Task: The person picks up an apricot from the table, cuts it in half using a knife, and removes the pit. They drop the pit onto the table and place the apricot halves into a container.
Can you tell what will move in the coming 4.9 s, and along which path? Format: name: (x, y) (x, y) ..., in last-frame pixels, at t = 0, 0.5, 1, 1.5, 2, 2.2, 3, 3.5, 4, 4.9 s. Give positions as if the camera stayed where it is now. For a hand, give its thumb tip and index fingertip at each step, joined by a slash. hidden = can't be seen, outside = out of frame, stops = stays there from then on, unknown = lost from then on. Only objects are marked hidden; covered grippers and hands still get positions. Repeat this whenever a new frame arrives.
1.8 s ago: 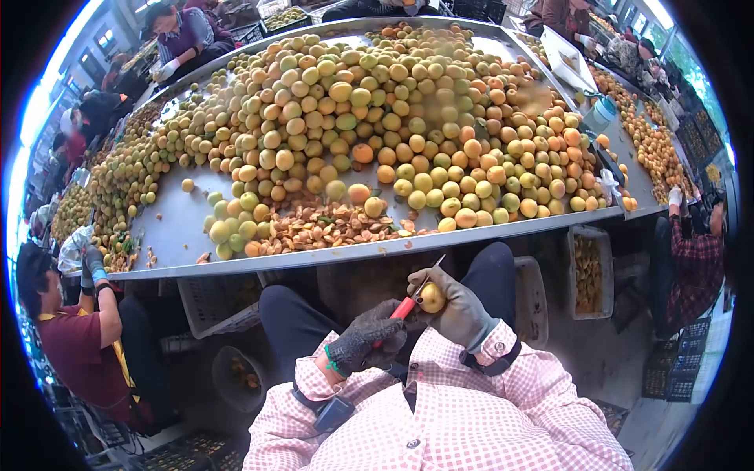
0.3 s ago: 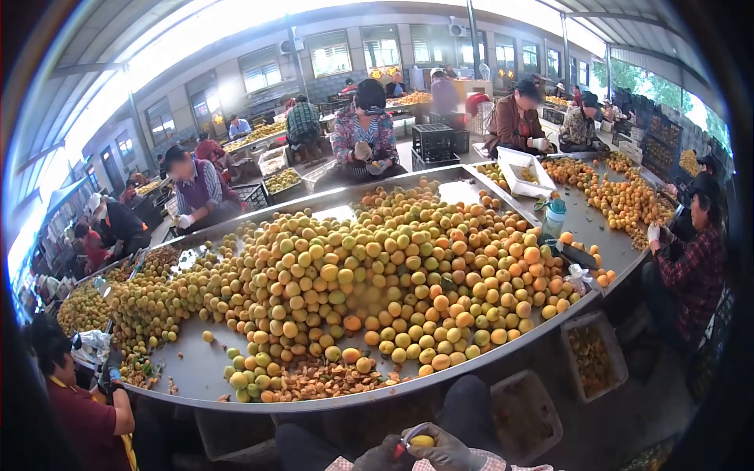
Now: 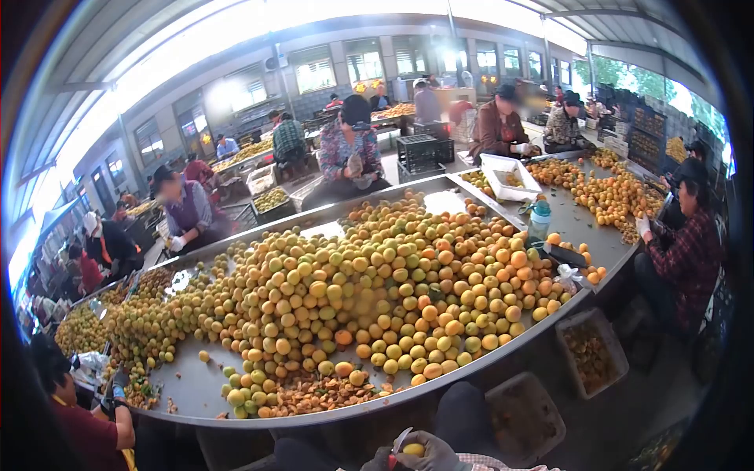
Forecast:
red-handled curved knife: (394, 455) (397, 453) (366, 434) (381, 457) (379, 441) (382, 442) (380, 465) (384, 468) (383, 456) (364, 453)
yellow apricot: (413, 450) (417, 447) (413, 431) (393, 453) (389, 439) (390, 436) (404, 439) (399, 444) (392, 440) (409, 434)
left hand: (407, 469)/(404, 456) (408, 470)/(406, 460) (383, 447)/(378, 439) (386, 465)/(379, 453) (390, 453)/(383, 442) (395, 461)/(389, 445) outside/(383, 459) (384, 469)/(386, 457) (390, 462)/(388, 446) (381, 463)/(379, 450)
right hand: (396, 459)/(399, 447) (400, 455)/(403, 444) (421, 415)/(404, 419) (395, 448)/(386, 444) (389, 443)/(388, 430) (387, 446)/(380, 428) (392, 460)/(396, 429) (386, 467)/(389, 439) (386, 457)/(378, 429) (401, 451)/(401, 421)

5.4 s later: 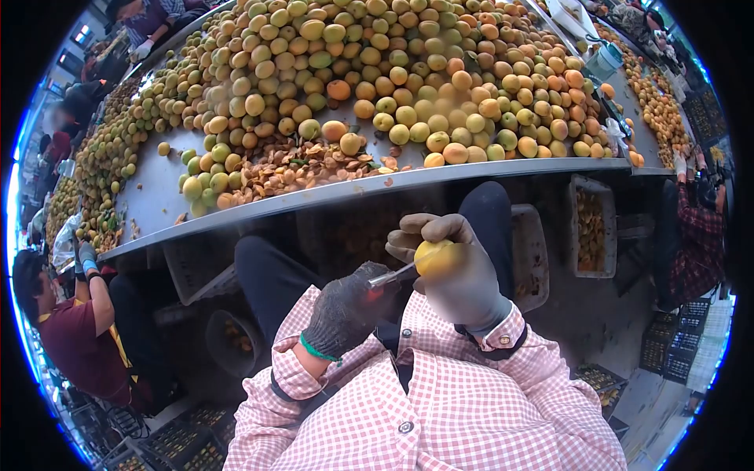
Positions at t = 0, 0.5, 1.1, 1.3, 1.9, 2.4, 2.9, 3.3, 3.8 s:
red-handled curved knife: (381, 281) (386, 285) (398, 249) (391, 248) (345, 268) (384, 255) (408, 288) (379, 252) (377, 228)
yellow apricot: (437, 259) (435, 262) (434, 228) (432, 218) (430, 222) (413, 270) (423, 273) (413, 262) (398, 229)
left hand: (390, 294)/(392, 276) (395, 287)/(396, 269) (413, 269)/(409, 240) (410, 267)/(402, 238) (365, 275)/(364, 257) (418, 297)/(400, 221) (407, 296)/(428, 230) (428, 266)/(427, 220) (398, 228)/(383, 188)
right hand: (414, 286)/(427, 231) (409, 293)/(425, 237) (414, 251)/(415, 201) (464, 222)/(414, 188) (454, 208)/(420, 198) (414, 239)/(397, 238) (379, 286)/(395, 232) (415, 230)/(417, 224) (392, 222)/(395, 200)

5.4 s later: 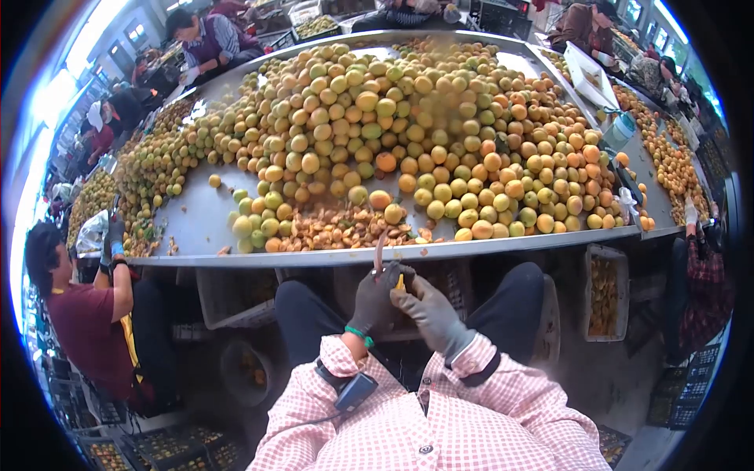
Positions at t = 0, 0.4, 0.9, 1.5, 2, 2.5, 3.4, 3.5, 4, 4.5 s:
red-handled curved knife: (378, 271) (358, 263) (374, 269) (403, 282) (382, 268) (383, 289) (396, 287) (388, 273) (327, 246) (315, 288)
yellow apricot: (401, 286) (425, 323) (420, 351) (422, 346) (424, 343) (439, 343) (431, 351) (430, 341) (424, 292) hidden
yellow apricot: (394, 213) (394, 213) (394, 213) (394, 213) (394, 213) (394, 213) (394, 213) (394, 213) (394, 213) (400, 240)
left hand: (410, 290)/(408, 271) (387, 262)/(403, 262) (380, 267)/(412, 250) (397, 245)/(400, 234) (395, 259)/(409, 246) (409, 279)/(424, 274) (433, 282)/(436, 278) (420, 265)/(427, 264) (347, 230)/(351, 238) (329, 281)/(339, 278)
right hand: (393, 293)/(389, 274) (418, 321)/(407, 318) (409, 338)/(398, 333) (416, 334)/(421, 324) (409, 346)/(415, 329) (420, 355)/(425, 333) (415, 357)/(417, 336) (415, 343)/(421, 324) (441, 271)/(423, 270) (378, 229)/(377, 208)

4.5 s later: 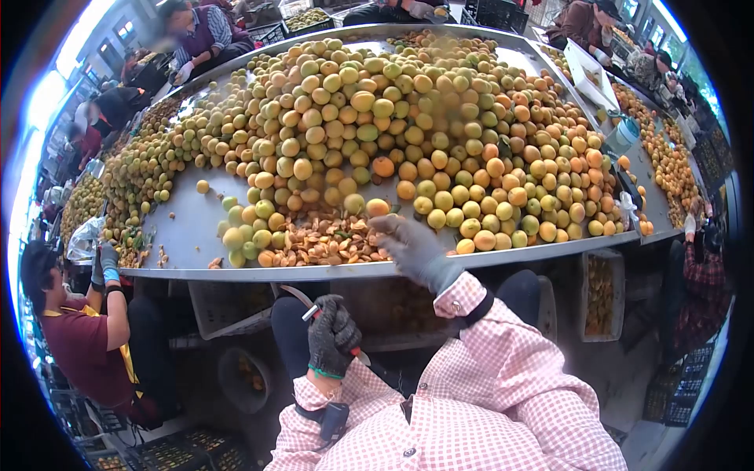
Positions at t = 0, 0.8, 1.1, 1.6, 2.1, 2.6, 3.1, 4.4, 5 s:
red-handled curved knife: (313, 310) (398, 330) (402, 330) (430, 351) (417, 344) (408, 352) (410, 361) (409, 361) (419, 326)
yellow apricot: (404, 259) (416, 314) (451, 330) (461, 341) (461, 342) (450, 350) (441, 357) (464, 349) (456, 319)
left hand: (328, 302)/(339, 299) (421, 339)/(412, 312) (422, 342)/(421, 329) (436, 365)/(434, 354) (432, 361)/(429, 343) (424, 375)/(427, 352) (426, 379)/(428, 348) (406, 368)/(421, 340) (428, 338)/(429, 314)
right hand: (378, 244)/(376, 221) (395, 320)/(405, 298) (433, 341)/(433, 314) (442, 343)/(441, 332) (446, 367)/(445, 329) (432, 375)/(433, 345) (425, 377)/(425, 353) (451, 369)/(449, 332) (429, 337)/(433, 295)

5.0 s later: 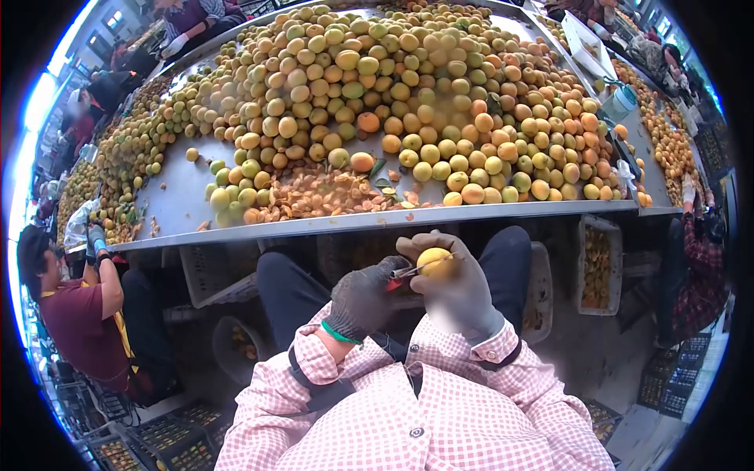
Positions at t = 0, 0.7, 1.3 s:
red-handled curved knife: (399, 276) (386, 288) (400, 301)
yellow apricot: (436, 264) (456, 268) (449, 289)
left hand: (409, 288)/(409, 263) (402, 298)/(405, 287) (409, 305)/(413, 286)
right hand: (408, 285)/(412, 239) (428, 289)/(441, 251) (436, 305)/(441, 268)

